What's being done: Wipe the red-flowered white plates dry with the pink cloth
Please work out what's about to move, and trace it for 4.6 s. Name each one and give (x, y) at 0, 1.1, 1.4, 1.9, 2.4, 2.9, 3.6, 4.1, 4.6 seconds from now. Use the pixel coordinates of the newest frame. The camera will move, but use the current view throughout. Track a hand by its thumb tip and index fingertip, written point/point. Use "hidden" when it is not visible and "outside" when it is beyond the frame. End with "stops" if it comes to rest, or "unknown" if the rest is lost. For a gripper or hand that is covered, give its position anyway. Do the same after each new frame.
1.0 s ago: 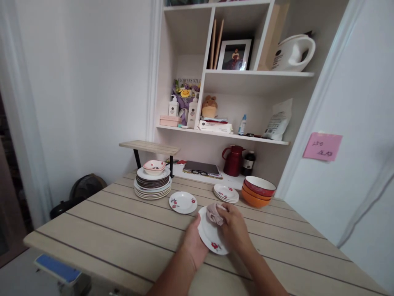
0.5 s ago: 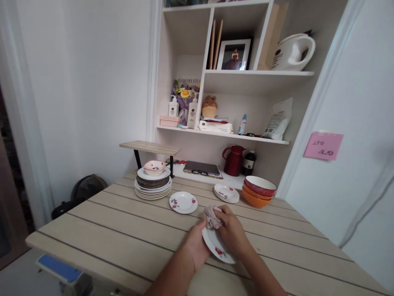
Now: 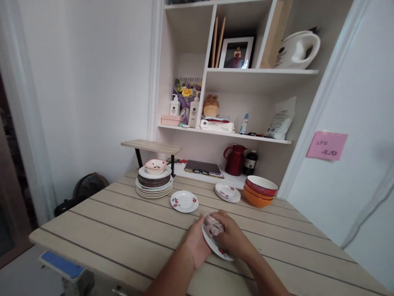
red-flowered white plate: (219, 238) (224, 239) (222, 240) (218, 237) (214, 231) (215, 231) stops
pink cloth: (214, 225) (226, 223) (219, 218) (211, 218) (218, 226) (220, 226) (222, 239) (226, 236) (222, 226)
left hand: (206, 213)/(222, 217) (208, 215)/(218, 219) (220, 234)/(220, 221) (211, 219)/(213, 214) (205, 219)/(213, 216) (206, 219)/(212, 216) (202, 217)/(214, 216) stops
right hand: (219, 235)/(209, 228) (232, 231)/(224, 226) (222, 227)/(217, 213) (220, 235)/(217, 235) (227, 238)/(219, 229) (231, 238)/(221, 226) (233, 248)/(219, 236) (233, 244)/(223, 233) (231, 236)/(220, 224)

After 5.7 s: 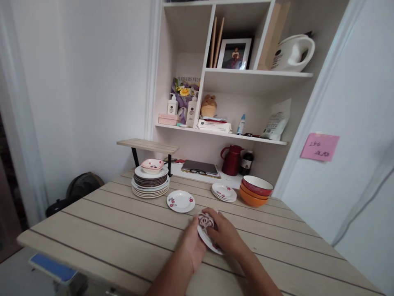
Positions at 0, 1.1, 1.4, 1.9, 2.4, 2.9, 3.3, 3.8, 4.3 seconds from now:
pink cloth: (206, 221) (222, 242) (209, 220) (209, 237) (225, 237) (220, 222) (211, 228) (222, 232) (214, 219)
right hand: (211, 231)/(204, 215) (226, 250)/(218, 241) (214, 230)/(208, 212) (214, 246)/(205, 229) (229, 243)/(224, 235) (222, 229)/(221, 221) (216, 238)/(208, 224) (226, 240)/(222, 233) (216, 226)/(214, 216)

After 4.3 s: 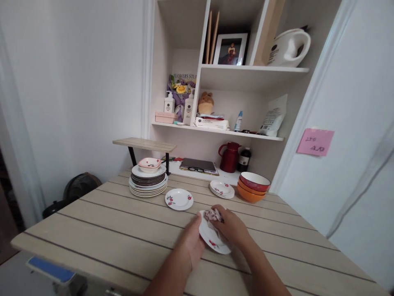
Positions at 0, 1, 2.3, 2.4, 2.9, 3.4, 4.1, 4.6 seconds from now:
pink cloth: (213, 216) (222, 239) (218, 230) (217, 234) (220, 229) (213, 212) (214, 216) (205, 216)
right hand: (215, 223)/(213, 213) (222, 245)/(218, 238) (221, 240)/(217, 227) (217, 242)/(213, 231) (227, 234)/(217, 222) (220, 219)/(211, 208) (220, 224)/(214, 213) (212, 225)/(202, 207)

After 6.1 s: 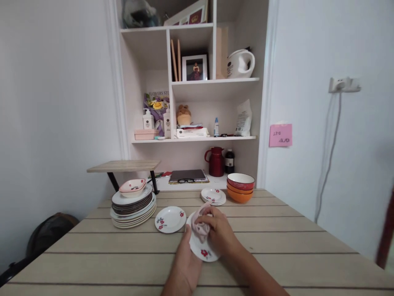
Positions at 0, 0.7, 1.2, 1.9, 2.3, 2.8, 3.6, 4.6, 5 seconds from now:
red-flowered white plate: (204, 237) (204, 237) (202, 236) (204, 237) (209, 243) (205, 236) (207, 236) (211, 242) (209, 239)
pink cloth: (202, 224) (201, 231) (203, 241) (208, 241) (203, 228) (216, 246) (212, 252) (203, 229) (219, 241)
right hand: (210, 230)/(195, 226) (205, 232)/(196, 226) (211, 248)/(197, 237) (216, 248)/(203, 238) (209, 235)/(197, 225) (222, 250)/(213, 249) (217, 258)/(208, 253) (207, 234)/(198, 228) (222, 246)/(214, 239)

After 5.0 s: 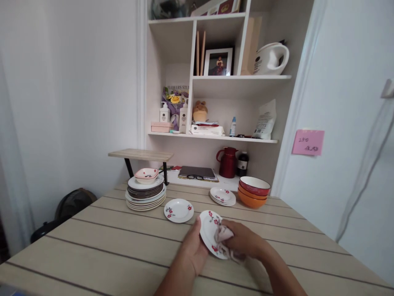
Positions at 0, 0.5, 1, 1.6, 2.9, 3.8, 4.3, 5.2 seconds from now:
red-flowered white plate: (215, 234) (217, 235) (215, 236) (215, 234) (216, 237) (214, 236) (218, 237) (200, 222)
pink cloth: (225, 238) (214, 220) (209, 231) (216, 243) (224, 242) (216, 242) (221, 229) (227, 232)
left hand: (200, 217)/(212, 216) (201, 216)/(211, 214) (201, 216)/(216, 217) (201, 216)/(213, 216) (200, 219)/(211, 218) (201, 218)/(211, 217) (201, 218)/(210, 217) (195, 216)/(190, 207)
right hand: (228, 243)/(220, 235) (216, 226)/(211, 218) (211, 236)/(206, 230) (217, 245)/(211, 240) (225, 246)/(219, 239) (214, 245)/(209, 239) (222, 232)/(220, 227) (224, 237)/(222, 228)

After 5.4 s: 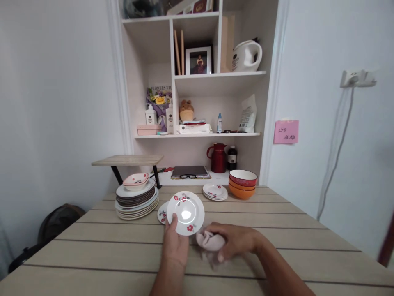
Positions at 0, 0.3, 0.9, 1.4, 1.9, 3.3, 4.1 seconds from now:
red-flowered white plate: (185, 213) (189, 214) (193, 215) (200, 218) (221, 202) (213, 191) (213, 191)
left hand: (178, 214)/(174, 206) (182, 214)/(179, 206) (183, 214)/(182, 204) (187, 213)/(188, 202) (189, 216)/(193, 212) (190, 220)/(190, 218) (170, 220)/(169, 213)
right hand: (218, 257)/(204, 236) (208, 213)/(200, 223) (208, 213)/(202, 206) (213, 219)/(206, 210) (225, 205)/(230, 208) (227, 202)/(229, 200) (189, 219)/(186, 211)

